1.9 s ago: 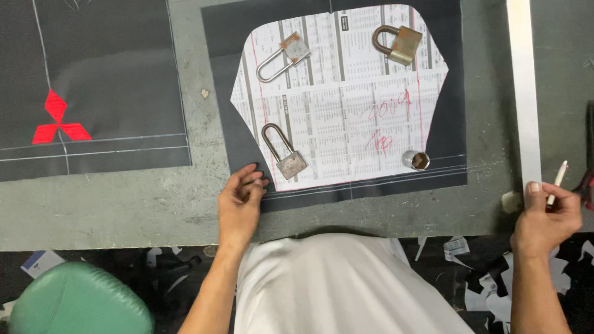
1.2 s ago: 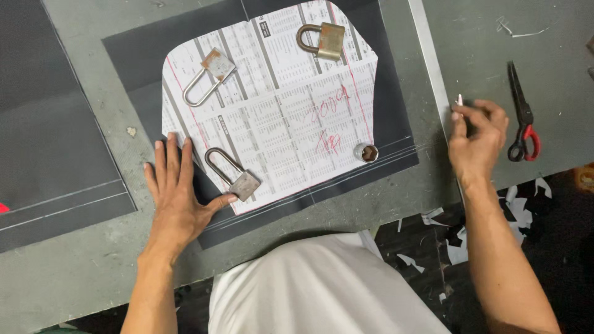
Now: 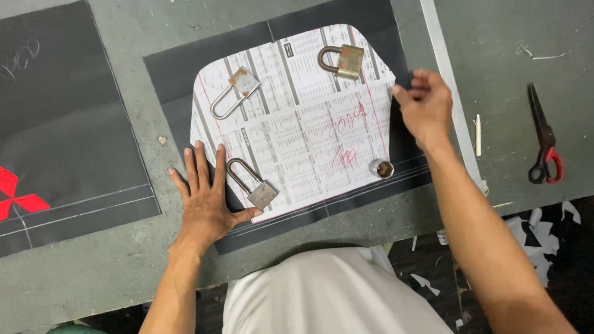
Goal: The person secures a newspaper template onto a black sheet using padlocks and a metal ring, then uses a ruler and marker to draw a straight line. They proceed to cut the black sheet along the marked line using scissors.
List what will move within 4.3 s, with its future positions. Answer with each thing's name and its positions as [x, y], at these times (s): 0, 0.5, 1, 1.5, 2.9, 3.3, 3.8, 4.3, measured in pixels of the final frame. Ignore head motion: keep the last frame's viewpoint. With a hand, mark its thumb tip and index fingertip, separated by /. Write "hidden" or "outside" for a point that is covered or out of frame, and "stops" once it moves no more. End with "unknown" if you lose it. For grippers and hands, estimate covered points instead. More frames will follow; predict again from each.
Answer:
right hand: [392, 93]/[412, 78] [376, 94]/[405, 69] [378, 91]/[397, 75] [384, 120]/[389, 121] [392, 172]/[392, 171] stops

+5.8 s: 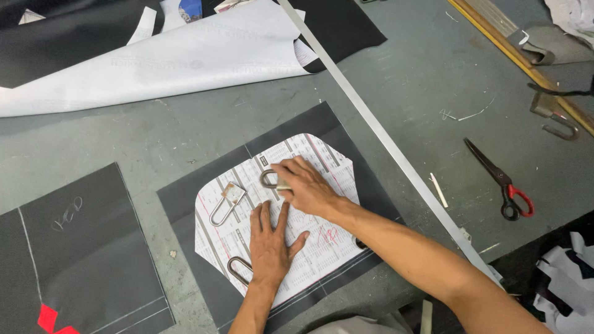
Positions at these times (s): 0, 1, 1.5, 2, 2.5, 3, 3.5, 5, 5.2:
metal ring socket: [360, 242] [368, 263] [355, 241] [352, 251] [346, 250] stops
long-shackle steel padlock: [240, 271] [240, 271] [240, 271] [240, 271] [240, 271] [240, 271] [240, 271] [238, 306] [239, 304]
left hand: [308, 235]/[284, 203] [329, 261]/[311, 236] [342, 263]/[306, 238] [353, 266]/[308, 237] [351, 268]/[307, 240] [275, 329]/[254, 324] [245, 331]/[224, 324] [246, 321]/[241, 329] [246, 320]/[239, 328]
right hand: [281, 193]/[273, 165] [362, 269]/[339, 253] [352, 228]/[338, 231] [353, 263]/[332, 244] [365, 262]/[347, 229] [363, 262]/[345, 230] [361, 259]/[341, 231] [257, 325]/[236, 308] [255, 325]/[237, 307]

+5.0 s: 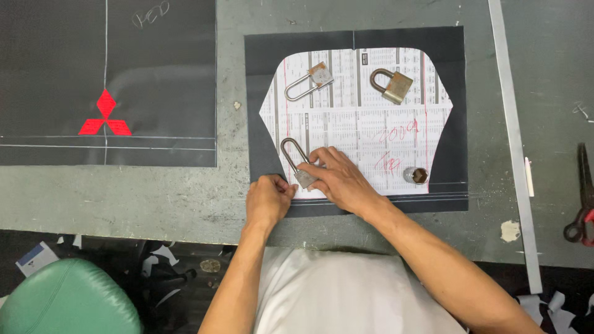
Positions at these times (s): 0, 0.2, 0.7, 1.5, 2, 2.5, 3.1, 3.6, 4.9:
long-shackle steel padlock: [302, 165] [302, 164] [302, 161] [313, 150] stops
left hand: [295, 187]/[287, 192] [294, 186]/[286, 190] [293, 183]/[285, 187] [292, 190]/[278, 193] [297, 194]/[287, 185] [311, 200]/[295, 192] [306, 194]/[296, 186] [310, 194]/[300, 185] [307, 188]/[298, 178]
right hand: [311, 188]/[299, 166] [309, 187]/[300, 166] [308, 186]/[300, 163] [341, 190]/[335, 162] [537, 160]/[537, 148] outside outside outside outside

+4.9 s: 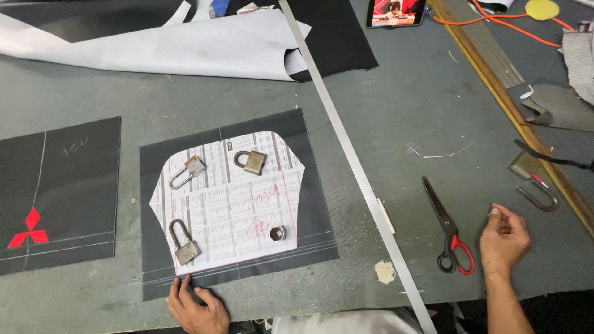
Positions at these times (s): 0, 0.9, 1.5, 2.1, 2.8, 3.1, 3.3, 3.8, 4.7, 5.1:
left hand: [196, 290]/[188, 281] [196, 292]/[188, 281] [195, 295]/[186, 284] [194, 296]/[184, 286] [195, 294]/[184, 279] [195, 297]/[185, 282] [195, 298]/[185, 283] [197, 297]/[186, 282] [305, 288]/[304, 271] [305, 305]/[314, 297]
right hand: [495, 213]/[491, 210] [494, 216]/[491, 211] [492, 214]/[489, 209] [489, 215]/[487, 212] [490, 221]/[488, 216] [489, 221]/[486, 216] [489, 222]/[486, 218] [492, 234]/[489, 228] [463, 281]/[464, 252] [476, 272]/[467, 240]

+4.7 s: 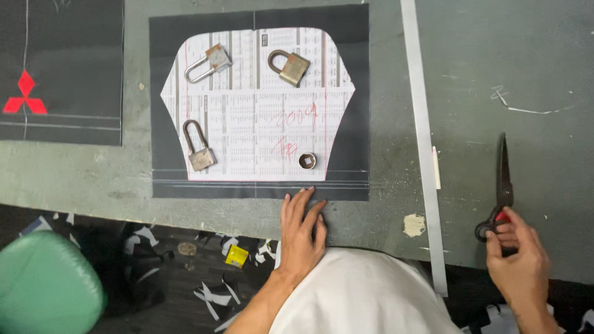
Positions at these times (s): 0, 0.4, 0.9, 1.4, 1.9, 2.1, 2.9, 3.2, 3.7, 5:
red and black scissors: [504, 197] [497, 187] [436, 232] [431, 228] [416, 215] [411, 217] [407, 220] [407, 220] [409, 221] [364, 222]
black sheet with chalk lines: [260, 105] [260, 105] [259, 122] [272, 133] [272, 143] [272, 147] [274, 153] stops
left hand: [318, 217]/[320, 200] [314, 228]/[325, 220] [319, 221]/[325, 214] [338, 235]/[348, 233] [362, 234]/[373, 243] [366, 236]/[374, 240] unknown
right hand: [490, 237]/[508, 210] [508, 231]/[515, 194] [463, 277]/[456, 257] [465, 273]/[461, 252] [460, 259]/[443, 240] [458, 256]/[441, 238] [452, 260]/[436, 240] [452, 259]/[437, 241] [452, 260]/[440, 242] [409, 260]/[404, 245]

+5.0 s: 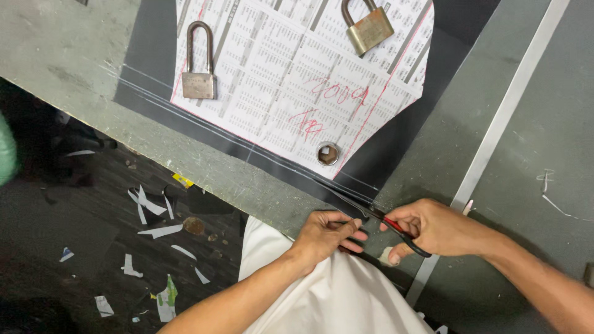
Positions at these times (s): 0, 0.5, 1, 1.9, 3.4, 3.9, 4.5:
red and black scissors: [369, 211] [357, 205] [344, 196] [312, 181] [263, 161] [252, 153] [236, 144]
black sheet with chalk lines: [299, 70] [301, 67] [302, 65] [300, 63] [308, 59] [309, 57] [313, 56]
left hand: [358, 223]/[361, 226] [358, 223]/[361, 228] [358, 223]/[362, 226] [358, 225]/[363, 229] [366, 234]/[370, 235] [368, 236]/[372, 237] [371, 237]/[374, 239]
right hand: [389, 261]/[387, 239] [374, 253]/[374, 232] [359, 245]/[361, 225] [323, 226]/[335, 214] [274, 210]/[292, 193] [262, 200]/[279, 183] [244, 192]/[261, 176]

